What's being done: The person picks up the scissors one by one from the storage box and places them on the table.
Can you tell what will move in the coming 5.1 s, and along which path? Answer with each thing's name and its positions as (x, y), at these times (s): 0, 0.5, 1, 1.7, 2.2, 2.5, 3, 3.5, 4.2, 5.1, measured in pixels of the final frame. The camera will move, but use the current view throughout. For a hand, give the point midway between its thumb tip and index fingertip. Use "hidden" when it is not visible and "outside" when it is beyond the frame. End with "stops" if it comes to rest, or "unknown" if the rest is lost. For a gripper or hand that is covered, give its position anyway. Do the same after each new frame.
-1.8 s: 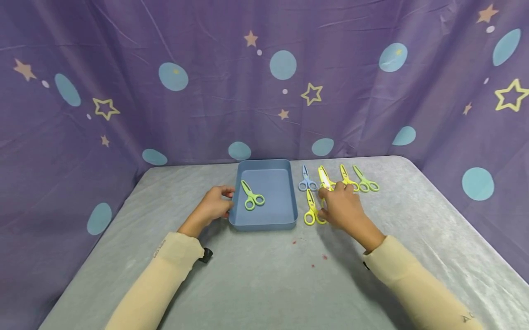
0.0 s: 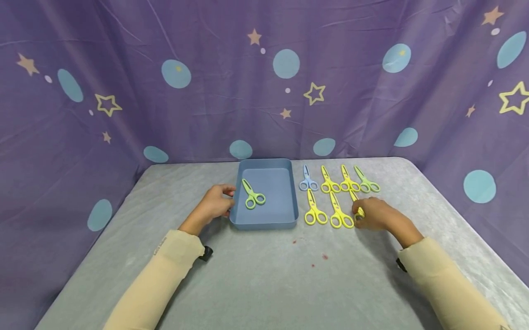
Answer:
light green scissors: (252, 195) (252, 195) (252, 195) (252, 195) (252, 195) (250, 194) (250, 195) (251, 193) (255, 191) (270, 181)
right hand: (348, 221) (336, 209) (304, 193) (262, 191) (246, 195) (240, 198) (239, 205) (244, 205) (244, 209) (260, 199)

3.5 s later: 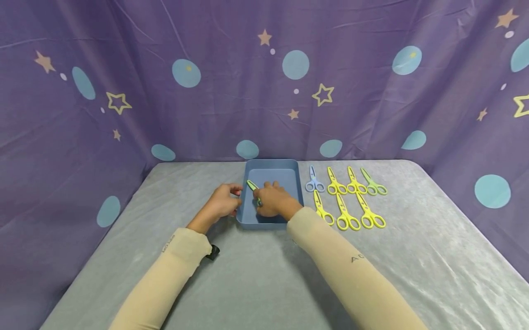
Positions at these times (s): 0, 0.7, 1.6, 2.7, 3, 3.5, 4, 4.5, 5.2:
light green scissors: (258, 193) (262, 191) (277, 182) (324, 184) (338, 184) (359, 190) (377, 196) (382, 203) (389, 211)
right hand: (251, 205) (251, 208) (267, 199) (312, 200) (325, 204) (347, 209) (365, 215) (371, 218) (376, 221)

